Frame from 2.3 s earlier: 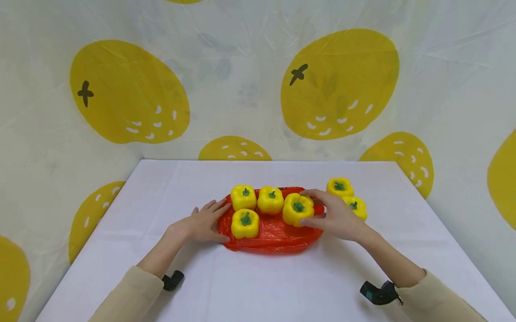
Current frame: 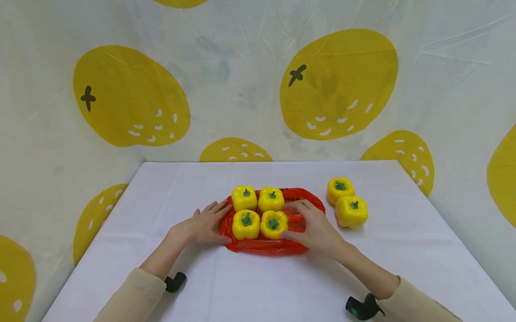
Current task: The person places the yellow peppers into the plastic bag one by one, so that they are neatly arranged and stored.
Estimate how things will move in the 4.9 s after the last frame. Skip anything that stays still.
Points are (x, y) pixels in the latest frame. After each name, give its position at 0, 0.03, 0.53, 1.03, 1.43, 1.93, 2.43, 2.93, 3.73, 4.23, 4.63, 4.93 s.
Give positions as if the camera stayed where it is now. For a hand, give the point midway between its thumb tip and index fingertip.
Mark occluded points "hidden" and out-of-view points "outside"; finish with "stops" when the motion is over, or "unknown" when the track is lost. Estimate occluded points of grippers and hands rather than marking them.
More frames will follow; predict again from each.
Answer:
yellow bell pepper: (352, 211) (352, 211) (352, 211) (352, 211) (352, 211) (351, 211) (350, 212) (350, 203) (327, 195) (307, 197) (298, 201) (296, 202)
right hand: (288, 222) (289, 221) (324, 201) (352, 192) (355, 201) (357, 207) (357, 209) (358, 202) (335, 192) (313, 195) (304, 199) (301, 200)

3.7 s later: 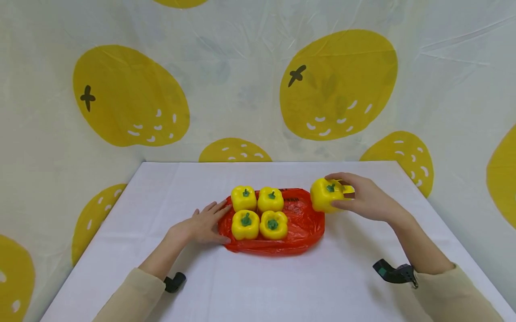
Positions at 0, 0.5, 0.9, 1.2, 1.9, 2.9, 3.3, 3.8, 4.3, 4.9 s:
yellow bell pepper: (327, 195) (306, 197) (297, 201) stops
yellow bell pepper: (347, 189) (347, 189) (347, 189) (347, 189) (347, 189) (347, 189) (343, 190) (342, 188) (339, 189) (325, 201)
right hand: (335, 193) (313, 195) (304, 199) (301, 200) (320, 183) (348, 185) (347, 187) (347, 187) (345, 188) (331, 202)

